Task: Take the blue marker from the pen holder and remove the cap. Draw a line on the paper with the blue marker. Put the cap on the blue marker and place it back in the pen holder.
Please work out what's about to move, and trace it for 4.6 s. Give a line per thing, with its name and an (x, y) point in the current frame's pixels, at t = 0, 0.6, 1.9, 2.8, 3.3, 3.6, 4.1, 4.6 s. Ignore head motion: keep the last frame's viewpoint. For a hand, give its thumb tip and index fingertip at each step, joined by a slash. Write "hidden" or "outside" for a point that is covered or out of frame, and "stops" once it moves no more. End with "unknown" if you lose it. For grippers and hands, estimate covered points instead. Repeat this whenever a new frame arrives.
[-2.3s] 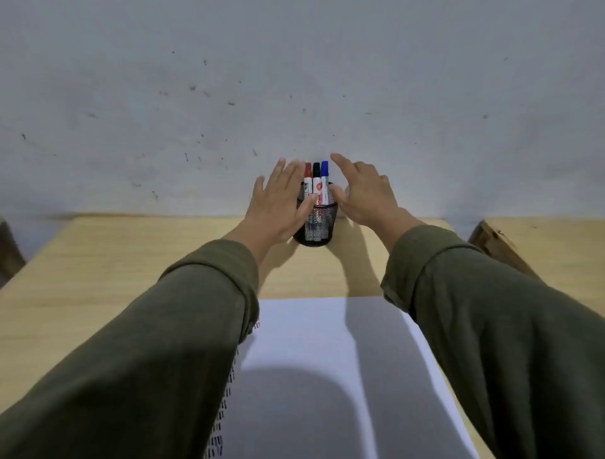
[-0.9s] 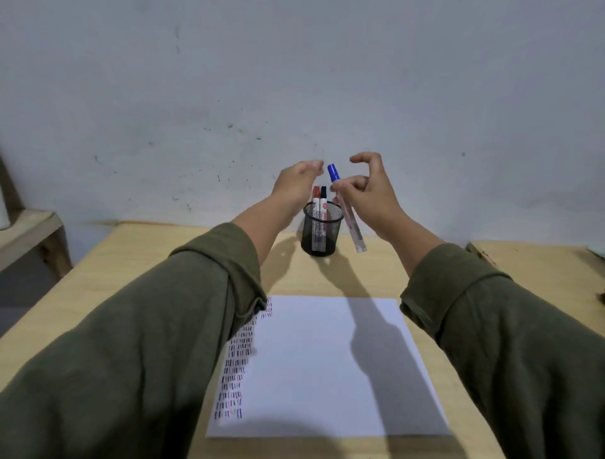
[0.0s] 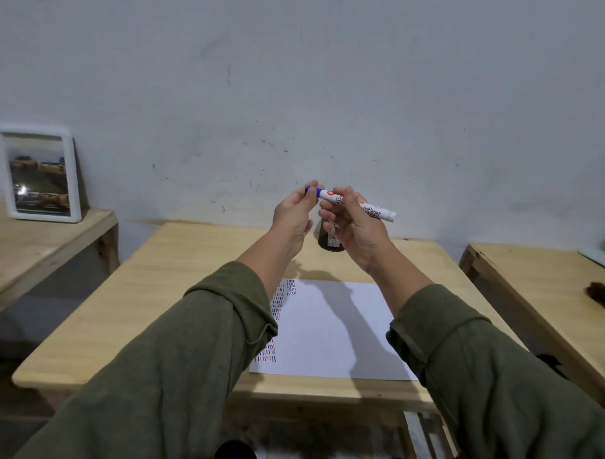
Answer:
blue marker: (352, 203) (345, 212) (328, 271) (318, 280) (323, 277) (329, 275) (334, 244) (339, 238)
blue marker cap: (313, 191) (298, 203) (257, 275) (257, 275) (257, 275) (256, 272) (285, 242) (301, 234)
left hand: (315, 188)/(321, 185) (292, 185)/(301, 198) (273, 291)/(240, 265) (273, 295)/(244, 274) (262, 276)/(244, 259) (257, 269)/(260, 262) (282, 235)/(285, 235) (298, 225)/(299, 230)
right hand: (344, 188)/(333, 193) (327, 202)/(318, 205) (311, 275)/(308, 272) (306, 280)/(300, 285) (311, 280)/(306, 277) (316, 275)/(310, 268) (320, 240)/(312, 238) (325, 234)/(317, 232)

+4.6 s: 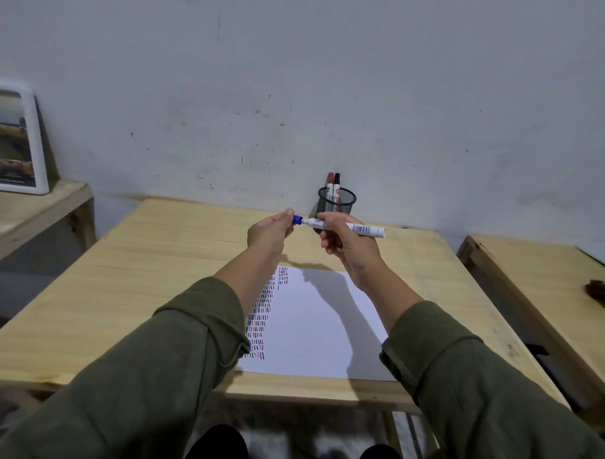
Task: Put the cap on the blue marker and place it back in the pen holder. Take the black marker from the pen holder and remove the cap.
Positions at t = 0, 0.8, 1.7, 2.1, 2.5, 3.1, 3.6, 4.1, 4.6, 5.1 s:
blue marker: (340, 227) (351, 224) (364, 165) (347, 186) (341, 197) (341, 202) stops
black marker: (335, 198) (335, 198) (335, 198) (335, 198) (335, 198) (337, 198) (353, 164) (354, 192) (394, 183) (384, 195)
blue marker cap: (297, 220) (310, 217) (376, 139) (352, 164) (343, 178) stops
black marker cap: (337, 178) (337, 178) (337, 178) (337, 178) (337, 178) (340, 178) (364, 138) (333, 161) (349, 162) (314, 170)
left hand: (294, 210)/(295, 214) (308, 210)/(308, 211) (333, 185)/(317, 176) (332, 191)/(319, 182) (333, 194)/(323, 185) (333, 195)/(323, 184) (332, 155)/(328, 151) (332, 155)/(339, 157) (344, 157)/(348, 158) (313, 150)/(314, 167)
right hand: (324, 221)/(316, 218) (328, 217)/(320, 215) (362, 167)/(382, 129) (345, 188)/(353, 157) (337, 198)/(341, 173) (337, 189)/(339, 173) (358, 151)/(377, 133) (350, 173)/(340, 162) (395, 161)/(374, 167) (373, 180)/(363, 179)

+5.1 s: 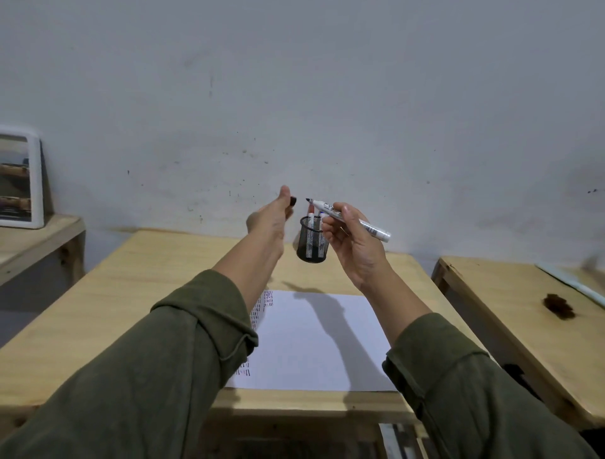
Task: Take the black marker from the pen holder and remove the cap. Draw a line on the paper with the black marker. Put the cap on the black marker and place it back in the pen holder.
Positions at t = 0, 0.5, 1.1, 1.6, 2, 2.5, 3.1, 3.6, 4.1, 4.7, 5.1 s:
black marker: (350, 220) (327, 264) (315, 282) (301, 288) (298, 290) (298, 291) (310, 282) (328, 253) (333, 248) (328, 243) (329, 233)
black marker cap: (292, 201) (262, 248) (234, 292) (234, 292) (234, 292) (234, 292) (235, 287) (276, 246) (293, 242) (293, 231) (325, 198)
left hand: (291, 184)/(292, 198) (247, 283)/(245, 285) (244, 287)/(227, 279) (250, 309)/(221, 291) (251, 309)/(222, 291) (251, 310)/(222, 290) (232, 283)/(240, 279) (272, 240)/(272, 240) (293, 235)/(293, 239) (290, 231)/(294, 225) (314, 205)/(314, 205)
right hand: (342, 208)/(333, 207) (318, 252)/(311, 252) (298, 278)/(298, 274) (289, 290)/(283, 292) (285, 289)/(279, 297) (284, 291)/(280, 299) (299, 271)/(290, 279) (313, 245)/(301, 245) (319, 242)/(307, 241) (313, 241)/(304, 230) (327, 230)/(326, 219)

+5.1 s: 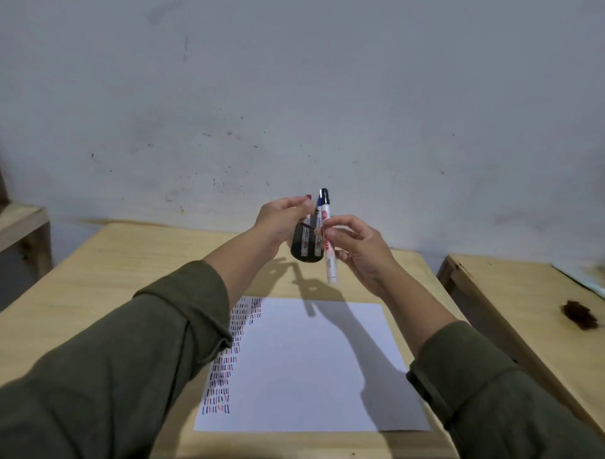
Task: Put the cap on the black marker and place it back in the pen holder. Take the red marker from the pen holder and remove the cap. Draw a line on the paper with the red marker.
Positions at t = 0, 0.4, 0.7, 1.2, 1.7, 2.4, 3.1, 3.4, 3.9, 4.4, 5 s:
black marker: (328, 236) (332, 181) (320, 205) (312, 226) stops
red marker: (306, 228) (306, 228) (306, 228) (306, 228) (307, 223) (325, 204) (329, 208) (365, 226) (344, 236) (311, 288) (296, 305)
black marker cap: (324, 196) (344, 153) (324, 177) (313, 200) stops
red marker cap: (308, 198) (308, 198) (308, 198) (308, 198) (309, 199) (313, 169) (289, 197) (321, 200) (297, 214) (253, 265) (214, 310)
left hand: (311, 202)/(311, 201) (307, 209)/(293, 200) (306, 213)/(295, 204) (307, 217)/(299, 209) (307, 217)/(299, 208) (310, 168)/(313, 161) (296, 167)/(287, 193) (316, 194)/(318, 195) (291, 203)/(296, 198) (225, 284)/(218, 285) (223, 310)/(210, 293)
right hand: (326, 234)/(324, 221) (332, 181)/(347, 143) (320, 201)/(322, 168) (316, 215)/(313, 195) (306, 207)/(311, 195) (317, 178)/(333, 167) (366, 204)/(326, 197) (349, 199)/(334, 204) (324, 214)/(316, 216) (285, 281)/(282, 279) (271, 305)/(269, 301)

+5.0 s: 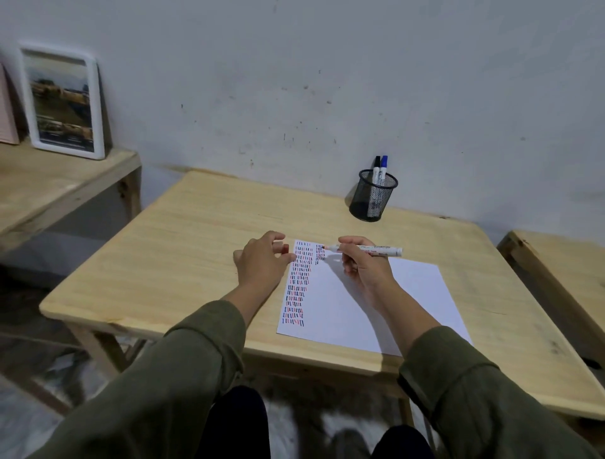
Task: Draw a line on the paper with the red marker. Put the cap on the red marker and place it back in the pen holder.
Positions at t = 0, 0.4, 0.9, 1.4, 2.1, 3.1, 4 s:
red marker: (363, 250) (356, 244) (356, 247) (355, 247) (368, 245) (413, 204) (401, 179)
red marker cap: (285, 249) (285, 251) (285, 251) (285, 251) (288, 241) (370, 193) (396, 143)
left hand: (293, 249)/(282, 235) (301, 261)/(273, 242) (302, 261)/(272, 242) (302, 261)/(272, 242) (289, 238)/(291, 235) (368, 177)/(367, 192) (382, 154)/(377, 158)
right hand: (339, 249)/(339, 244) (337, 244)/(333, 249) (336, 247)/(332, 251) (335, 248)/(330, 250) (353, 234)/(343, 235) (394, 188)/(376, 194) (395, 179)/(396, 161)

